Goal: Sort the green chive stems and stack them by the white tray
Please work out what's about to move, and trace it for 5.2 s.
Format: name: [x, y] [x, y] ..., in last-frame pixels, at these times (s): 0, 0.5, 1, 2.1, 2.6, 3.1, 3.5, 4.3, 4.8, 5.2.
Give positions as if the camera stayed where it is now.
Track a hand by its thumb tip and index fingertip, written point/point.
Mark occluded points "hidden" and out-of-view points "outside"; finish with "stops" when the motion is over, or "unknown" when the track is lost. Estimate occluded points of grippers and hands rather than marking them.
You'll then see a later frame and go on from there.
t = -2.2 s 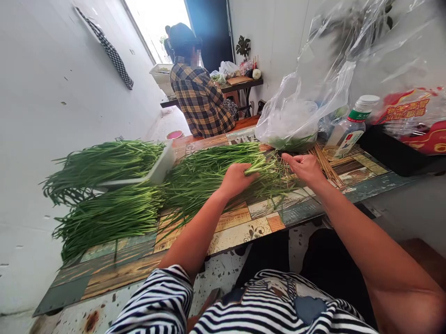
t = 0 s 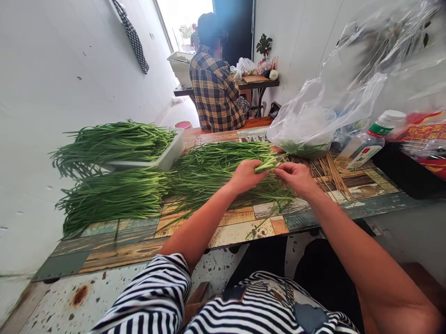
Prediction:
thick bunch of green chives: [263, 166] [262, 169] [262, 168] [264, 174] [265, 173] [271, 175] [264, 171] stops
left hand: [268, 172]/[265, 176] [268, 175]/[261, 179] [267, 173]/[264, 177] [271, 181]/[266, 181] [271, 180]/[266, 179] stops
right hand: [273, 170]/[275, 172] [276, 176]/[277, 177] [287, 163]/[291, 171] [277, 178]/[278, 181] [279, 178]/[281, 183] [282, 165]/[283, 170] [296, 156]/[296, 166] [283, 175]/[282, 179] [286, 173]/[289, 170] [279, 173]/[280, 180]

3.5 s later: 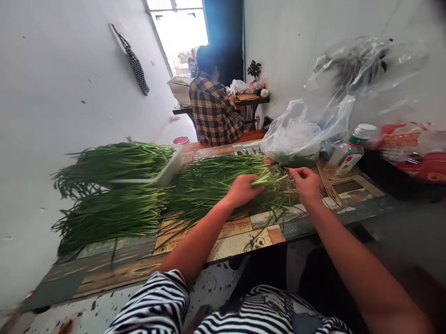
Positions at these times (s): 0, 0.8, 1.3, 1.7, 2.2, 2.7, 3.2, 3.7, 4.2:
thick bunch of green chives: [259, 182] [259, 182] [259, 183] [259, 181] [258, 180] [258, 182] [240, 165] [210, 134] outside
left hand: [262, 186]/[259, 188] [266, 187]/[260, 191] [265, 188]/[261, 191] [265, 188]/[261, 190] [263, 186]/[258, 190] [267, 188]/[262, 191] [253, 159]/[250, 165] [181, 59]/[189, 76] unknown
right hand: [287, 167]/[288, 175] [276, 185]/[277, 188] [279, 183]/[281, 180] [272, 183]/[274, 189] [286, 169]/[292, 178] [277, 178]/[278, 181] [243, 196]/[244, 176] [236, 192]/[236, 177] [238, 190]/[238, 175]

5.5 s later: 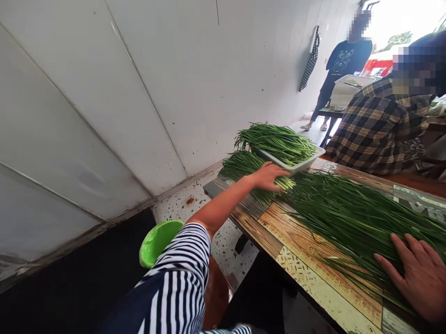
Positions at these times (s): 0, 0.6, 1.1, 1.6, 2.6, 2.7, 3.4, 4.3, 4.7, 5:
thin bunch of green chives: hidden hidden hidden hidden [424, 265] [431, 282] [426, 279] [396, 270] [420, 277] [429, 282]
left hand: [281, 188]/[290, 175] [272, 175]/[274, 167] [218, 260]/[223, 257] [252, 319]/[253, 317] [423, 269]/[421, 264] [430, 290]/[430, 275] [429, 276]/[424, 277] [407, 266]/[411, 259] [422, 278]/[432, 271] [428, 284]/[437, 281]

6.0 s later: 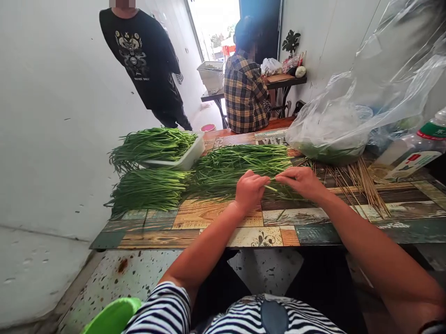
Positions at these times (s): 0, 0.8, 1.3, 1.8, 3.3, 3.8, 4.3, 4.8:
thin bunch of green chives: [268, 182] [262, 178] [254, 173] [264, 180] [263, 183] [256, 171] [213, 137] [265, 175]
left hand: [268, 182]/[270, 181] [261, 177]/[263, 178] [250, 173]/[255, 167] [262, 177]/[268, 174] [265, 181]/[268, 180] [253, 171]/[259, 162] [225, 134]/[225, 121] [270, 177]/[263, 186]
right hand: [275, 178]/[275, 181] [285, 169]/[296, 173] [286, 165]/[289, 166] [277, 172]/[279, 169] [273, 173]/[278, 174] [280, 176]/[278, 177] [278, 186]/[278, 190] [281, 176]/[279, 179]

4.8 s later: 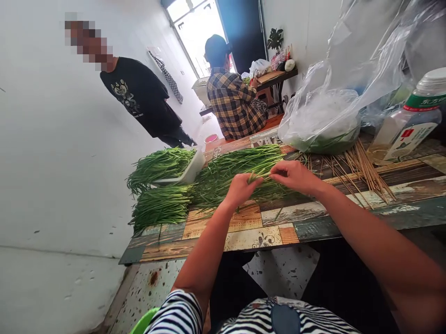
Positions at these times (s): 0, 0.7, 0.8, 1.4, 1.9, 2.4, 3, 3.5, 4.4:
thin bunch of green chives: [257, 176] [256, 173] [252, 173] [253, 169] [258, 171] [257, 172] [244, 162] [255, 165] [259, 168]
left hand: [262, 178]/[258, 188] [263, 178]/[252, 187] [261, 177]/[249, 187] [261, 173]/[253, 183] [262, 175]/[254, 184] [264, 175]/[255, 184] [251, 163]/[252, 168] [262, 169]/[260, 172] [265, 169]/[261, 179]
right hand: [271, 175]/[271, 178] [278, 162]/[281, 170] [281, 157]/[281, 161] [274, 155]/[278, 167] [273, 158]/[278, 167] [268, 169]/[270, 174] [287, 169]/[285, 169] [276, 162]/[279, 163] [274, 167]/[269, 158]

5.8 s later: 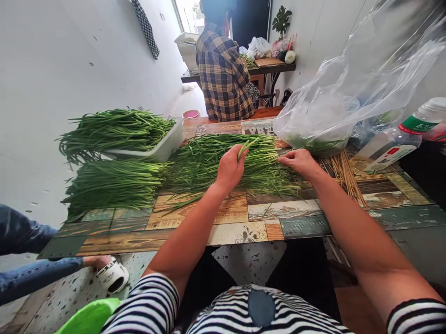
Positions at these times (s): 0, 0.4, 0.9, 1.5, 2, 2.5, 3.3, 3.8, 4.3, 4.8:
thin bunch of green chives: [241, 154] [254, 165] [255, 164] [258, 169] [256, 166] [257, 167] [261, 169] [251, 160] [240, 149] [252, 159]
left hand: [246, 151]/[248, 152] [256, 167]/[258, 163] [253, 166]/[256, 163] [266, 171]/[264, 165] [256, 166]/[259, 162] [257, 168]/[260, 166] [260, 168]/[266, 164] [261, 164]/[257, 174] [248, 149]/[251, 152] [257, 162]/[255, 163]
right hand: [277, 159]/[280, 163] [277, 161]/[278, 164] [274, 161]/[276, 165] [272, 156]/[279, 161] [275, 157]/[277, 159] [275, 151]/[275, 155] [270, 157]/[272, 167] [276, 153]/[279, 161] [276, 158]/[281, 160] [277, 156]/[277, 158]

